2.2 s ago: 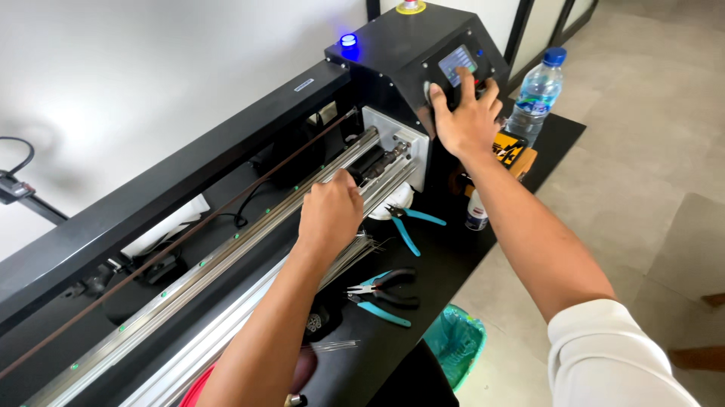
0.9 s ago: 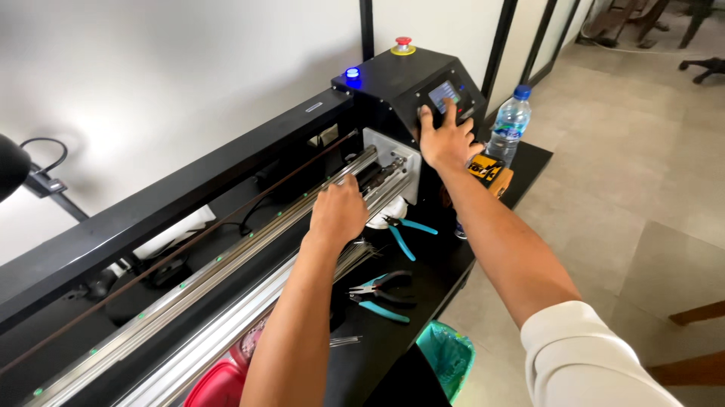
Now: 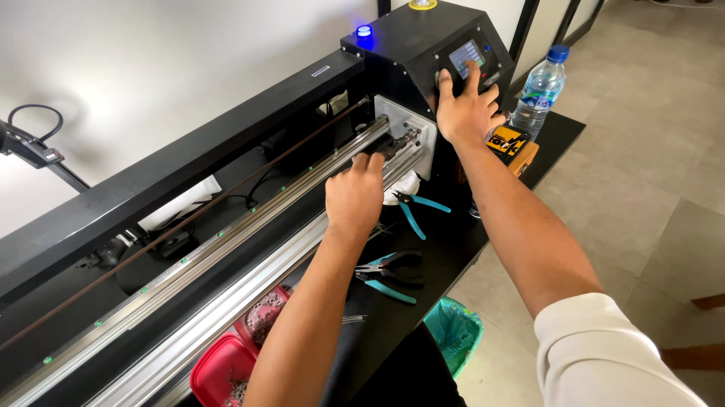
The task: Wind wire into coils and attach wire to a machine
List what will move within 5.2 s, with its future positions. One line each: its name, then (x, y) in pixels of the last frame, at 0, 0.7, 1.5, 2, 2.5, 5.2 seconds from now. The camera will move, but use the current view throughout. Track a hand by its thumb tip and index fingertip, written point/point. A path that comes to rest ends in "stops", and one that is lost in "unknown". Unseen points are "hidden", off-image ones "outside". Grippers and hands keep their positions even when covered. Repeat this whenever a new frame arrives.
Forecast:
long thin metal wire: (384, 161) (375, 165) (375, 165) (377, 165) (378, 161) (205, 306)
left hand: (359, 176)/(373, 166) (353, 184)/(361, 184) (355, 187)/(358, 171) (355, 189)/(361, 171) (356, 187)/(362, 170) (199, 322)/(197, 314)
right hand: (447, 71)/(463, 65) (448, 71)/(466, 63) (447, 72)/(465, 62) (448, 76)/(467, 66) (450, 74)/(468, 64) (441, 76)/(433, 77)

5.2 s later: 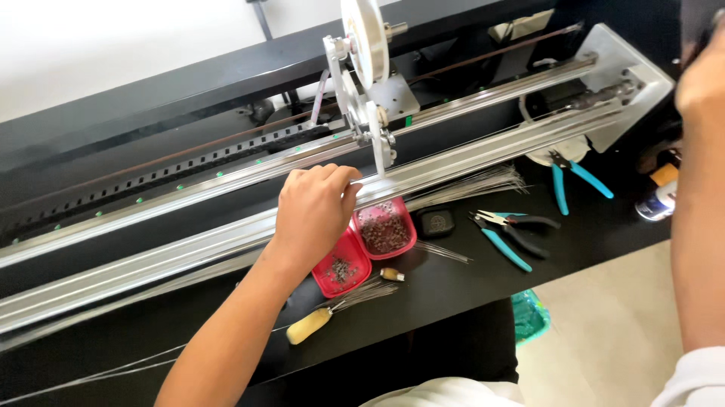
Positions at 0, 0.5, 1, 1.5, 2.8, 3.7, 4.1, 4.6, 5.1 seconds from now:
long thin metal wire: (365, 177) (398, 171) (431, 163) (462, 152) (522, 133) (541, 129) stops
left hand: (355, 189)/(356, 181) (384, 172)/(387, 177) (420, 164)/(419, 168) (450, 149)/(447, 159) (507, 135)/(505, 140) (527, 131)/(524, 135) (531, 131)/(528, 133) (531, 126)/(523, 133) (529, 127)/(521, 134)
right hand: outside/(706, 18) outside outside outside (708, 48)/outside (715, 46)/outside outside (723, 36)/outside outside

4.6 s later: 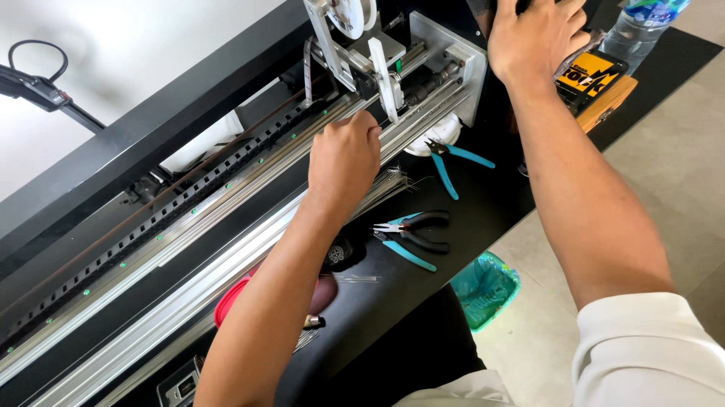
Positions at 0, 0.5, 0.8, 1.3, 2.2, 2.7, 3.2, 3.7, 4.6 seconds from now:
blue-handled flush cutters: (447, 157) (447, 157) (447, 157) (443, 155) (428, 108) (430, 107) (428, 118) (431, 122) (456, 117)
left hand: (370, 129)/(368, 138) (371, 131)/(368, 139) (371, 131)/(369, 139) (374, 128)/(372, 128) (367, 128)/(369, 120) (367, 129)/(370, 122) (373, 125)/(374, 110) (374, 122)/(377, 113) (366, 125)/(368, 119)
right hand: outside outside outside (439, 167)/(454, 139) (428, 111)/(429, 120) (428, 111)/(428, 117) (424, 118)/(420, 126) (422, 116)/(416, 120) (443, 123)/(444, 114)

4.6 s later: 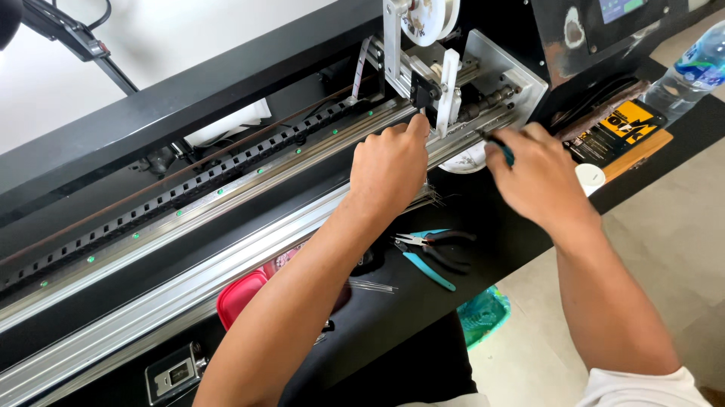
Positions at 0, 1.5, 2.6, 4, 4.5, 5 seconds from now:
long thin metal wire: (431, 139) outside outside outside outside outside
left hand: (413, 139)/(415, 133) outside outside outside outside outside
right hand: (488, 150)/(488, 141) outside outside outside outside outside

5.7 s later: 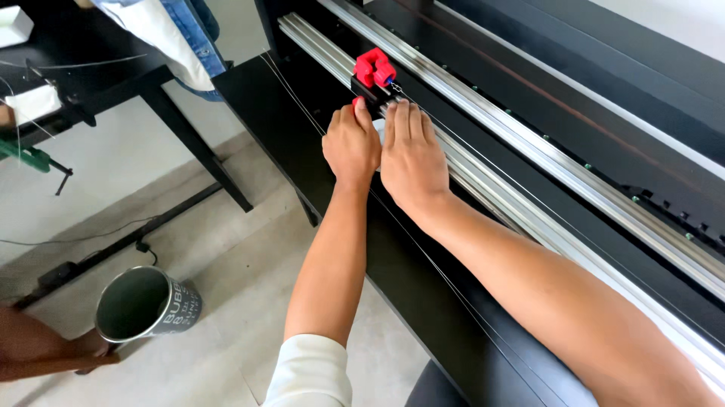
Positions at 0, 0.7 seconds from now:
left hand: (359, 102)/(355, 112) (353, 97)/(338, 91)
right hand: (387, 138)/(388, 113) (380, 100)/(406, 87)

